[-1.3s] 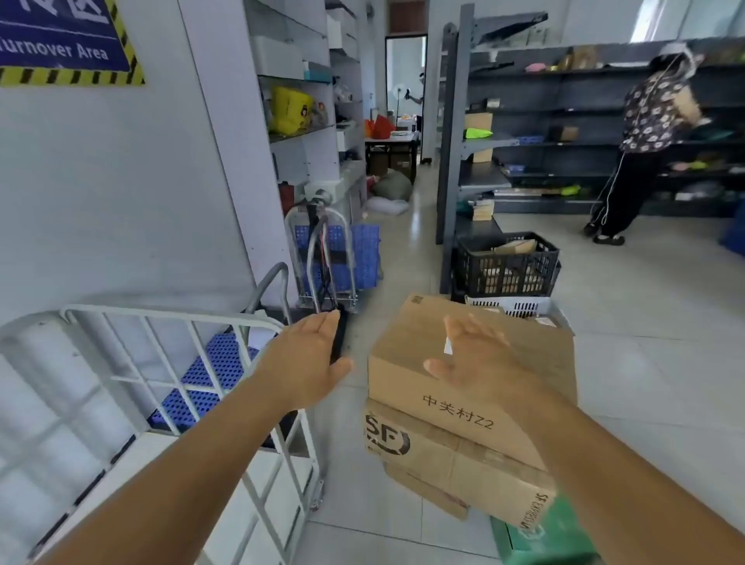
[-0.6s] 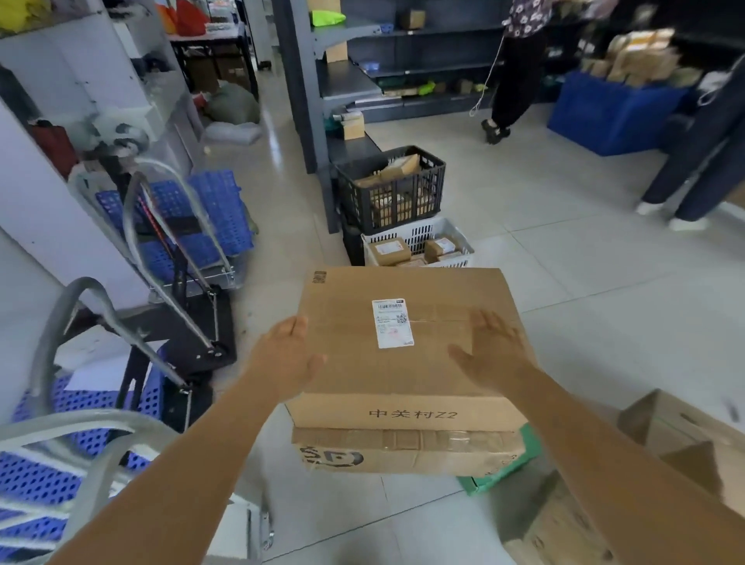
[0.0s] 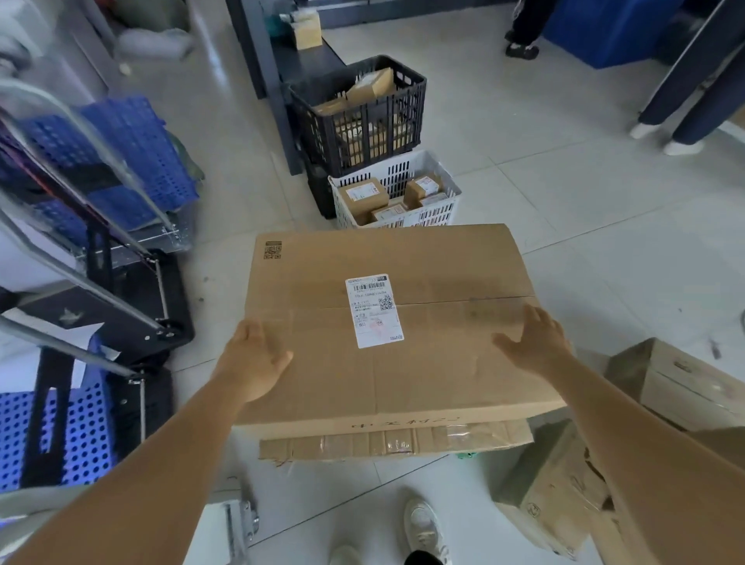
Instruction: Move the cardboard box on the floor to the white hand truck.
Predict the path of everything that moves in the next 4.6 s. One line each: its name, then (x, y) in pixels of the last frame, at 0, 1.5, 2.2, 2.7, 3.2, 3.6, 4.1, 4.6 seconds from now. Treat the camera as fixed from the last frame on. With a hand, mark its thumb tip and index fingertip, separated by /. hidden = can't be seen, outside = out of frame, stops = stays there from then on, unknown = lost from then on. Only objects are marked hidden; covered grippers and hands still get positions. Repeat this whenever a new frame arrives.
smooth cardboard box with white shipping label: (390, 326) (345, 307) hidden hidden hidden hidden outside outside
left hand: (289, 345)/(250, 313) (163, 433)/(54, 395) unknown
right hand: (492, 332)/(528, 304) (504, 306)/(548, 252) (146, 419)/(302, 71) unknown

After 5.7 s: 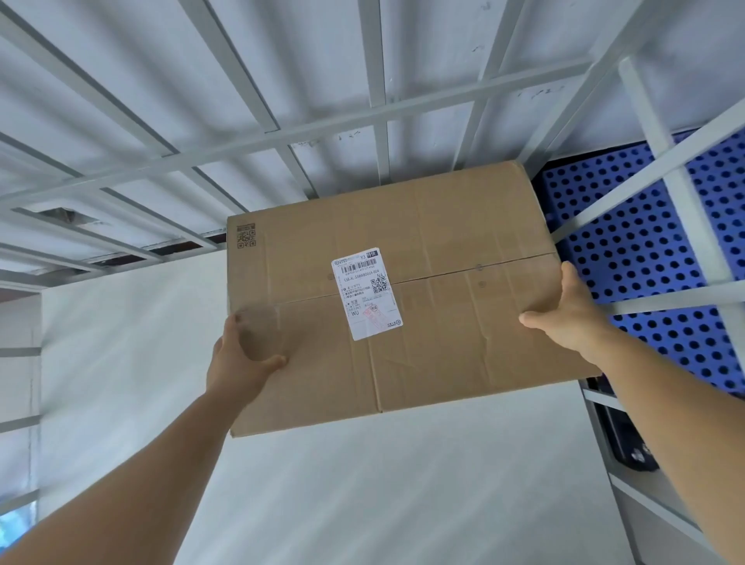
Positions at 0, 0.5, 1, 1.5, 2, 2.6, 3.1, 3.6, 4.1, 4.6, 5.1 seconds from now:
left hand: (285, 358)/(238, 314) (291, 357)/(250, 311) (309, 384)/(274, 292) unknown
right hand: (521, 315)/(567, 260) (509, 320)/(561, 264) (491, 371)/(534, 271) unknown

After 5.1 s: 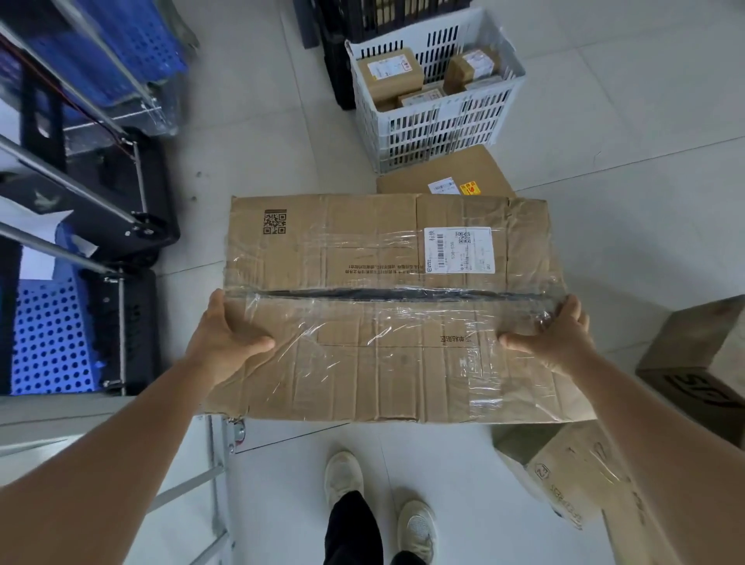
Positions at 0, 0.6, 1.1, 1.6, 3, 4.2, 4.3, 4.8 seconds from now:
wrinkled SF cardboard box covered in clear tape: (393, 308) (334, 275) hidden hidden hidden outside outside outside
left hand: (275, 347)/(240, 305) (60, 403)/outside unknown
right hand: (496, 339)/(554, 301) (563, 304)/(698, 190) unknown

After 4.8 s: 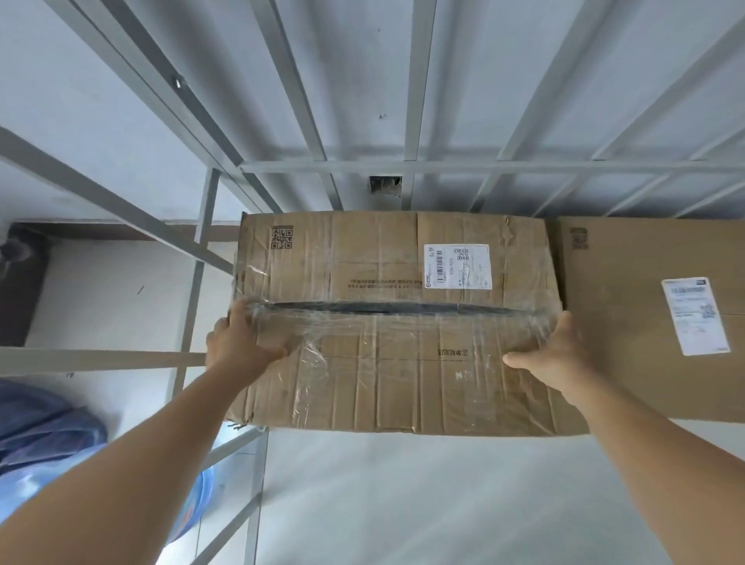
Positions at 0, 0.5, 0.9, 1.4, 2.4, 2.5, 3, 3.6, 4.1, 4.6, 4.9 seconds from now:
wrinkled SF cardboard box covered in clear tape: (402, 320) (398, 307) (421, 314) stops
left hand: (303, 344)/(254, 305) (299, 339)/(256, 299) (346, 366)/(318, 293) outside/(443, 367) unknown
right hand: (503, 361)/(551, 323) (491, 346)/(554, 301) (482, 371)/(529, 301) outside unknown

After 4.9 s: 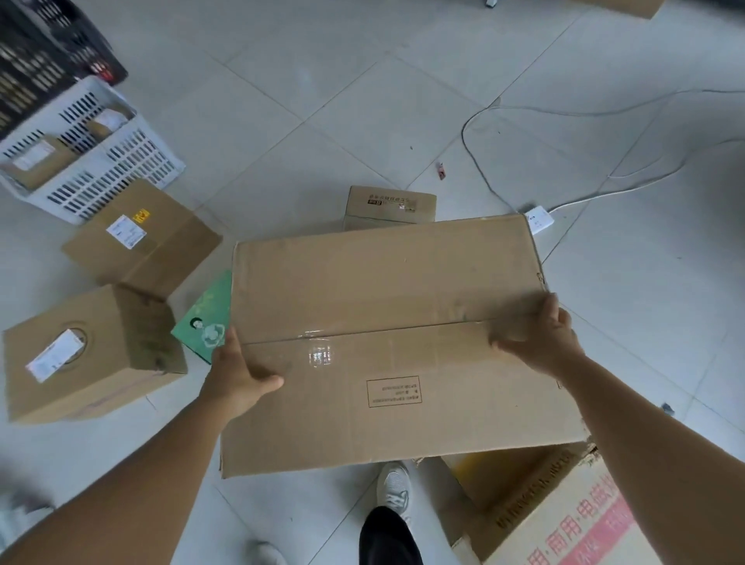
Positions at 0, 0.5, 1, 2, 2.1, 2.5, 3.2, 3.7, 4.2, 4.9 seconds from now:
large plain cardboard box with rectangular stamp: (393, 344) (383, 336) (213, 375) hidden hidden hidden hidden hidden hidden outside
left hand: (287, 382)/(236, 329) (260, 384)/(224, 355) (8, 489)/outside unknown
right hand: (491, 343)/(547, 295) (484, 332)/(534, 289) (372, 326)/(448, 231) unknown

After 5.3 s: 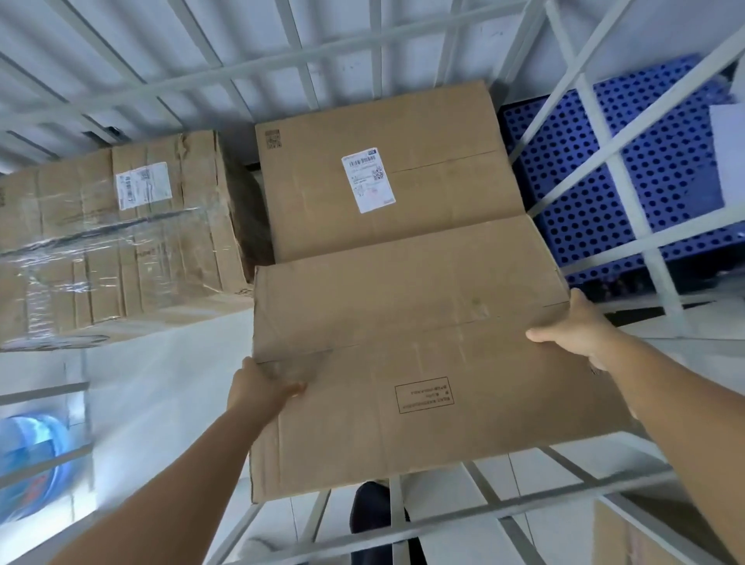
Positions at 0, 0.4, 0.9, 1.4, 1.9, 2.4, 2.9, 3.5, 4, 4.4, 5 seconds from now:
large plain cardboard box with rectangular stamp: (425, 355) (424, 346) (424, 339) (423, 362) (423, 362) (423, 362) (423, 362) (423, 362) hidden hidden hidden
left hand: (304, 386)/(268, 370) (326, 381)/(288, 365) (336, 384)/(297, 356) (339, 355)/(313, 291) (346, 446)/(335, 285) unknown
right hand: (525, 332)/(575, 290) (518, 339)/(564, 301) (512, 343)/(561, 304) (476, 355)/(502, 278) (520, 473)/(650, 337) unknown

